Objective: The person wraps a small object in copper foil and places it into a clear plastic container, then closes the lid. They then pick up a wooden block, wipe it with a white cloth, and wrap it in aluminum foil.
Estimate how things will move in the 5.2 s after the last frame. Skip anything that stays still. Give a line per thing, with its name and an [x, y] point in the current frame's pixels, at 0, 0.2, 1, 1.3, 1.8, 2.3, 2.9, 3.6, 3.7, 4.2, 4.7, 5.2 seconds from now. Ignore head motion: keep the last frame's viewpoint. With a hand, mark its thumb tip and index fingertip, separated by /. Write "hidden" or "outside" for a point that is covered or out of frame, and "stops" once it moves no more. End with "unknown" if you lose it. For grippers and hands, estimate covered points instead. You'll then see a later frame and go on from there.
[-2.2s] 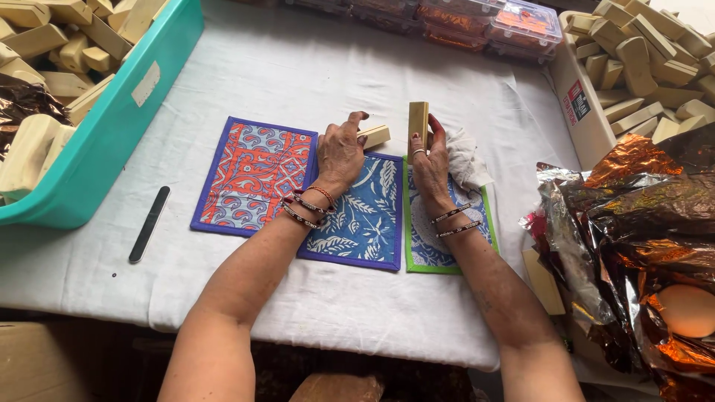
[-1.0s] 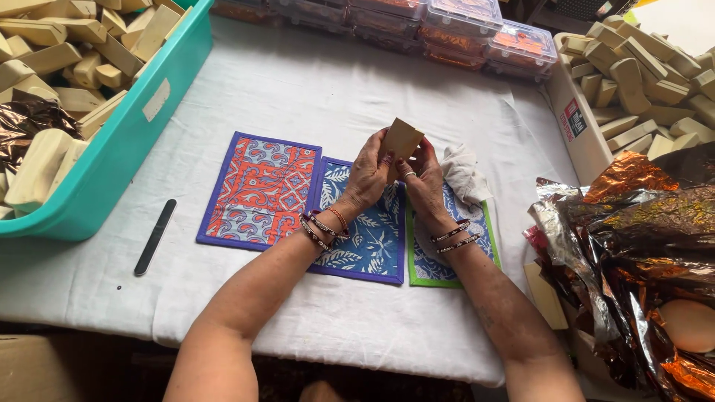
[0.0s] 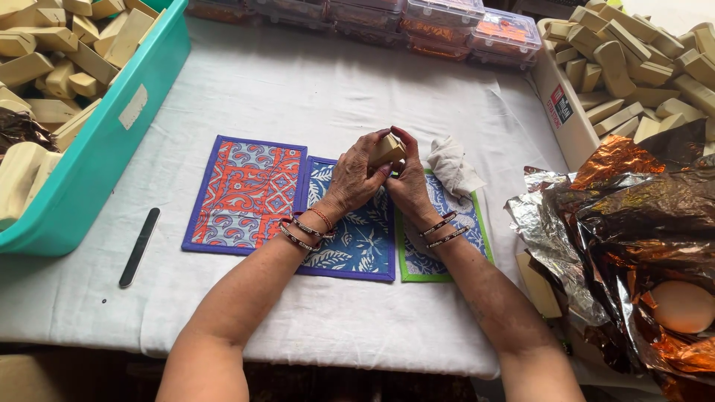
pale wooden block: [384, 150] [383, 150] [382, 167] [385, 163] [391, 172] [376, 171] hidden hidden hidden [367, 170] stops
pale wooden block: [394, 151] [395, 152] [384, 159] [386, 154] [393, 160] [377, 163] hidden hidden hidden [367, 163] stops
copper and silver foil sheet: [17, 128] [17, 128] [17, 128] [17, 128] [17, 128] [17, 128] [17, 128] [17, 128] [17, 128] [17, 128] [23, 116] [165, 29]
left hand: [389, 163]/[386, 129] [388, 165]/[384, 131] [378, 177]/[382, 146] [385, 178]/[387, 144] [389, 184]/[385, 136] [379, 174]/[386, 132] [372, 178]/[392, 143] [373, 178]/[388, 136] [372, 177]/[385, 133] [110, 95]/[78, 62] outside [167, 56]/[147, 51]
right hand: [380, 174]/[393, 129] [381, 171]/[391, 132] [390, 150]/[390, 145] [394, 148]/[390, 142] [427, 134]/[411, 129] [383, 156]/[383, 147] [379, 161]/[385, 155] [374, 175]/[376, 155] stops

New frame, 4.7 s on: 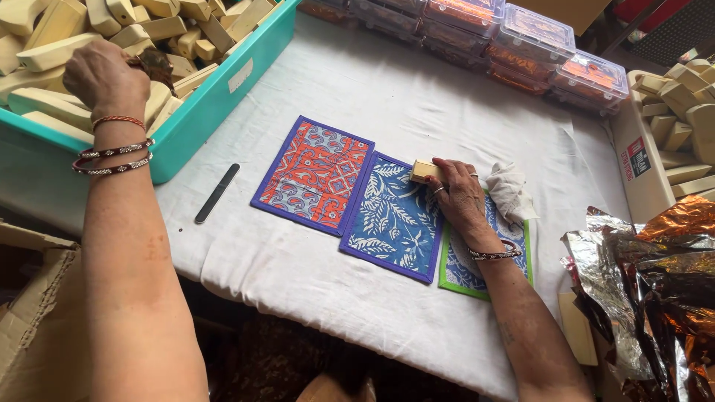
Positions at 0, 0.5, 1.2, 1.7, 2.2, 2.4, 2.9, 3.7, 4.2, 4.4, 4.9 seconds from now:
pale wooden block: [427, 174] [427, 174] [471, 164] [448, 168] [479, 154] [468, 158] [424, 183] [471, 152] [447, 167] stops
pale wooden block: [429, 168] [430, 167] [477, 159] [453, 163] [487, 149] [474, 154] [425, 173] [478, 147] [452, 161] stops
copper and silver foil sheet: [153, 65] [294, 10] [435, 145] [437, 167] [440, 151] [433, 148] [438, 136] [443, 155] [422, 133] [414, 129] [404, 135]
left hand: [133, 70]/[124, 64] [288, 33]/[276, 27] [412, 160]/[419, 151] [436, 190]/[431, 177] [427, 157]/[423, 148] [420, 143]/[417, 138] [406, 133]/[404, 130] [429, 158]/[430, 151] [394, 120]/[376, 96] [430, 168]/[437, 158] [363, 132]/[352, 112]
right hand: [429, 178]/[435, 159] [430, 178]/[438, 158] [462, 174]/[483, 159] [448, 177]/[466, 154] [467, 161]/[492, 143] [458, 166]/[485, 143] [424, 199]/[431, 163] [462, 162]/[486, 139] [438, 180]/[453, 154] stops

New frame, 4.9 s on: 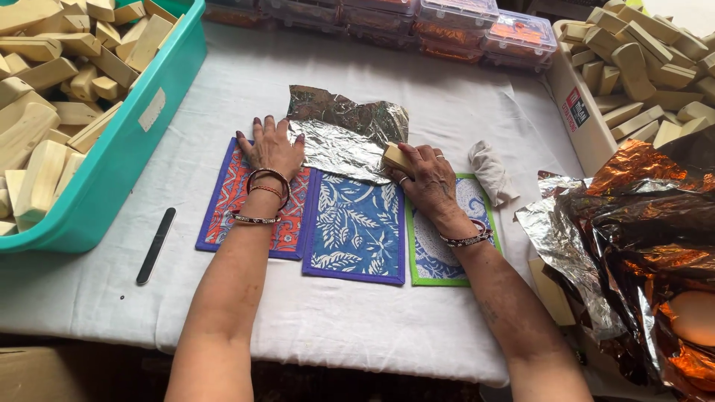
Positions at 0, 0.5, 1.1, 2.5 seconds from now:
pale wooden block: [395, 160] [397, 158] [430, 141] [409, 149]
pale wooden block: [400, 153] [401, 151] [434, 131] [413, 141]
copper and silver foil sheet: [346, 134] [342, 127] [374, 131] [409, 133]
left hand: [304, 140]/[288, 121] [384, 180]/[367, 158] [358, 163]/[366, 164] [414, 236]/[418, 204]
right hand: [393, 175]/[400, 144] [394, 173]/[402, 143] [416, 146]/[444, 124] [398, 164]/[417, 136]

